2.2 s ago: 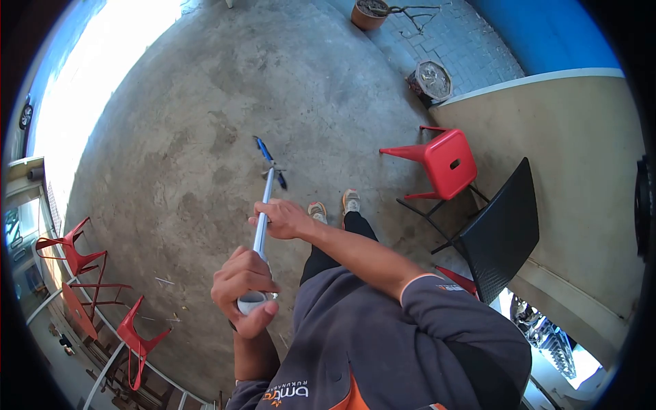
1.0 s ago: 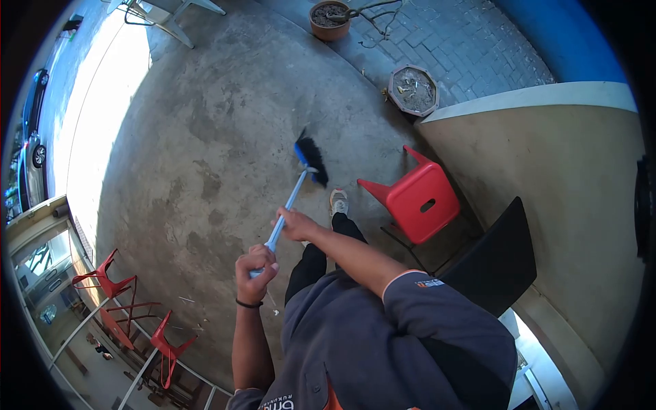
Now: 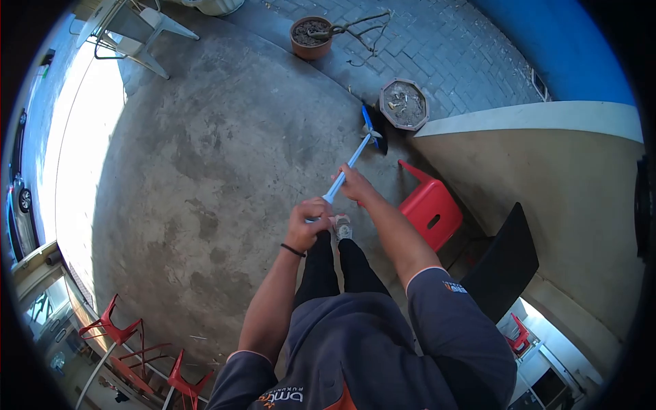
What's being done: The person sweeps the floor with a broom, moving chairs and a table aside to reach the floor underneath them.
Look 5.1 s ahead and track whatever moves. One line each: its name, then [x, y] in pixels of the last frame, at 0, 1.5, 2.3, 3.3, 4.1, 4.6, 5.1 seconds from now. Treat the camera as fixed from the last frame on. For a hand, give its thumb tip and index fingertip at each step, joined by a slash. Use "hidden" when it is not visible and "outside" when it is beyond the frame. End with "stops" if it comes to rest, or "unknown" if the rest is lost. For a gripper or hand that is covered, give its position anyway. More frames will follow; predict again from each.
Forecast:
blue broom with black bristles and a long pale handle: [355, 157] [257, 280] outside [267, 391] outside outside [283, 402]
left hand: [331, 225]/[320, 227] [277, 343]/[274, 350] outside [276, 406]/[281, 405] outside outside outside
right hand: [333, 181]/[341, 178] [272, 288]/[275, 278] outside [276, 374]/[275, 370] outside [367, 407]/[367, 407] [299, 387]/[297, 387]

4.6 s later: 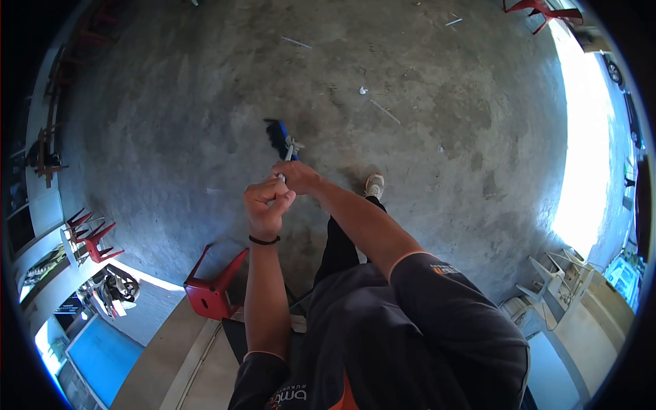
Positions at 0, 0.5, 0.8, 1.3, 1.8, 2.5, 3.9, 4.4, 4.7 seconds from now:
blue broom with black bristles and a long pale handle: [289, 156] [469, 150] [506, 153] [331, 77] [229, 56] [430, 40] [205, 21] [282, 4] [412, 12]
left hand: [292, 195]/[279, 207] [456, 188]/[445, 194] [485, 166]/[470, 181] [334, 106]/[292, 143] [240, 55]/[225, 67] [404, 26]/[394, 38] outside [204, 5]/[195, 8] outside
right hand: [279, 184]/[277, 178] [436, 168]/[439, 167] [459, 162]/[463, 163] [272, 138]/[287, 137] [224, 91]/[232, 91] [399, 68]/[396, 64] [221, 28]/[231, 32] outside/[346, 4] [465, 15]/[479, 23]

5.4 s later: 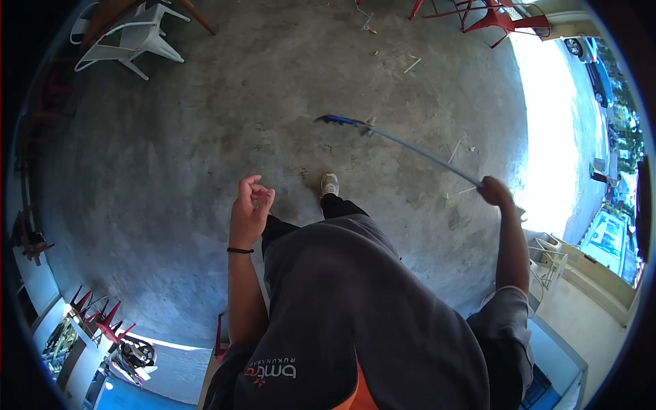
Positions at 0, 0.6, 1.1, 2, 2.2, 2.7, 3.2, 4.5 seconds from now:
blue broom with black bristles and a long pale handle: [418, 152] [185, 205] [260, 195] [457, 193] [389, 179] [173, 140] [178, 105] [325, 44]
left hand: [271, 192]/[260, 179] [186, 270]/[182, 264] [186, 245]/[186, 234] [247, 203]/[250, 205] [227, 179]/[231, 181] [151, 176]/[156, 177] [147, 181]/[153, 183] [185, 28]/[187, 33]
right hand: [478, 188]/[485, 188] [217, 214]/[224, 212] [300, 202]/[315, 201] [488, 210]/[493, 212] [437, 198]/[452, 202] [207, 145]/[217, 147] [202, 107]/[214, 108] [361, 46]/[381, 59]

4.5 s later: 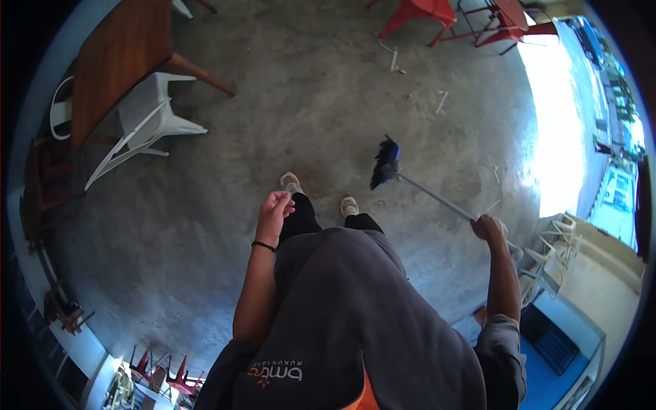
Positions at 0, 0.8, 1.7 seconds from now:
blue broom with black bristles and a long pale handle: [433, 195] [226, 151] [503, 154]
left hand: [287, 194]/[289, 196] [223, 228]/[228, 227] [309, 110]/[310, 115]
right hand: [472, 219]/[481, 225] [259, 156]/[265, 155] [513, 168]/[514, 169]

